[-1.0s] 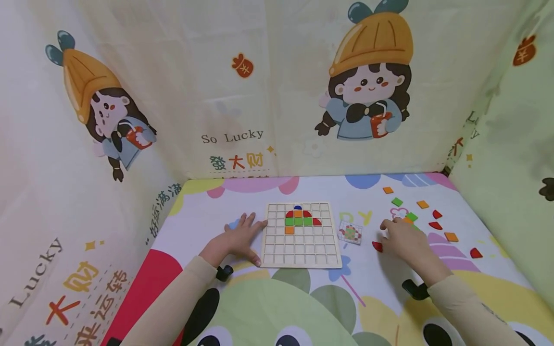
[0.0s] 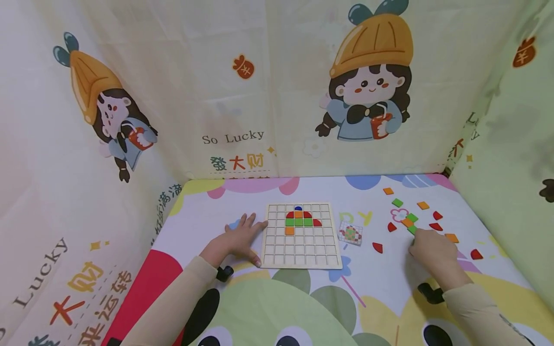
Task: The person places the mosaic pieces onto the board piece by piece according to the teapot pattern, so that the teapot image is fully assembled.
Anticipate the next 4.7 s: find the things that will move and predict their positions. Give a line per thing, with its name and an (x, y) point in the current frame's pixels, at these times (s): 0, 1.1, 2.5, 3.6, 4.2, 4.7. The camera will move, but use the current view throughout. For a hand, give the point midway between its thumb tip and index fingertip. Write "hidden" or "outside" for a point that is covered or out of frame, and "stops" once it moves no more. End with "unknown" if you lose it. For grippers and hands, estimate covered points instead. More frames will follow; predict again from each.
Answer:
green square tile: hidden (386, 230) (321, 222) (298, 229) stops
right hand: (421, 252) (387, 236) (322, 225) (298, 233) (300, 236) (310, 228)

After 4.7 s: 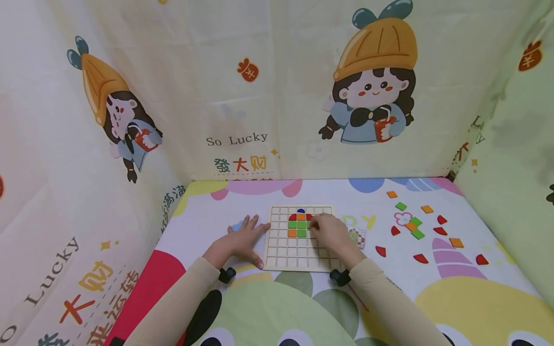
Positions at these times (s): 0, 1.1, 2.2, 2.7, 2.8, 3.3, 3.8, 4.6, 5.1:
orange square tile: (411, 227) (411, 227) hidden hidden hidden (407, 224) (406, 222) (386, 217) (367, 217)
right hand: (312, 230) (356, 226) (394, 227) (399, 232) (401, 231) (410, 232) (411, 229) (386, 223) (365, 222)

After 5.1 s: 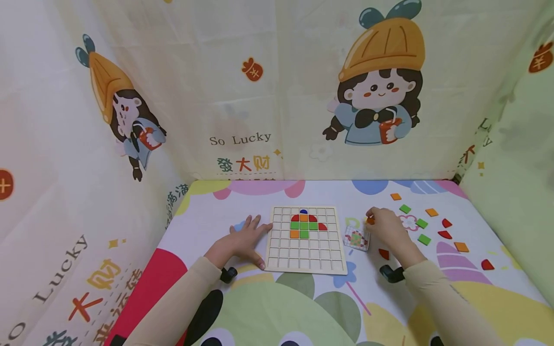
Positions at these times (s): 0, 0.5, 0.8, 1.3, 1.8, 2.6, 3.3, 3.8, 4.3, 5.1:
orange square tile: (370, 219) (349, 221) (335, 222) (317, 229) (311, 233) stops
right hand: (369, 224) (346, 224) (332, 224) (314, 233) (309, 235) (315, 233) (383, 232) (441, 248) (447, 248) (435, 244)

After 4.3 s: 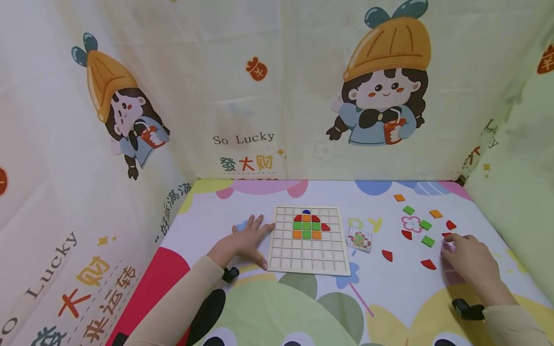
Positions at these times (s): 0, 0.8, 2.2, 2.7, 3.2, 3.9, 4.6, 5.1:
green square tile: (428, 241) (428, 240) (327, 236) (317, 242) stops
orange square tile: (467, 249) (467, 249) (467, 249) (467, 249) (467, 249) (467, 249) (450, 244) (440, 241)
right hand: (452, 250) (439, 246) (328, 241) (316, 245) (323, 242) (419, 242) unknown

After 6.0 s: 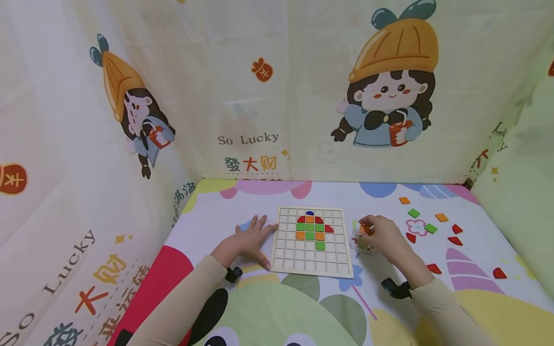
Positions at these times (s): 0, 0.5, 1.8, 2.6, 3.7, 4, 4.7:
orange square tile: (366, 230) (333, 230) (310, 244) stops
green square tile: (431, 229) (431, 229) (431, 229) hidden (403, 225) (385, 224) (335, 226)
right hand: (362, 233) (330, 235) (321, 238) (412, 230) (403, 231) (384, 229) (332, 230)

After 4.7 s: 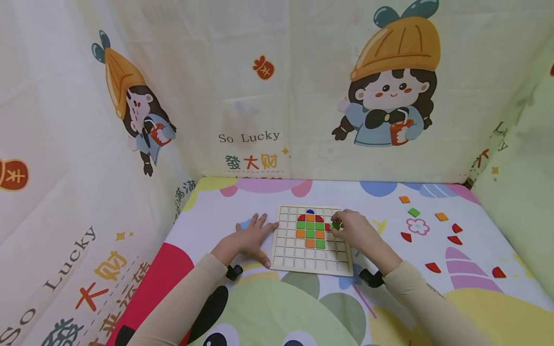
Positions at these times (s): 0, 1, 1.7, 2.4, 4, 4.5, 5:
green square tile: (336, 225) (300, 240) stops
right hand: (332, 228) (294, 246) (300, 247) (331, 228) (433, 222) (436, 224) unknown

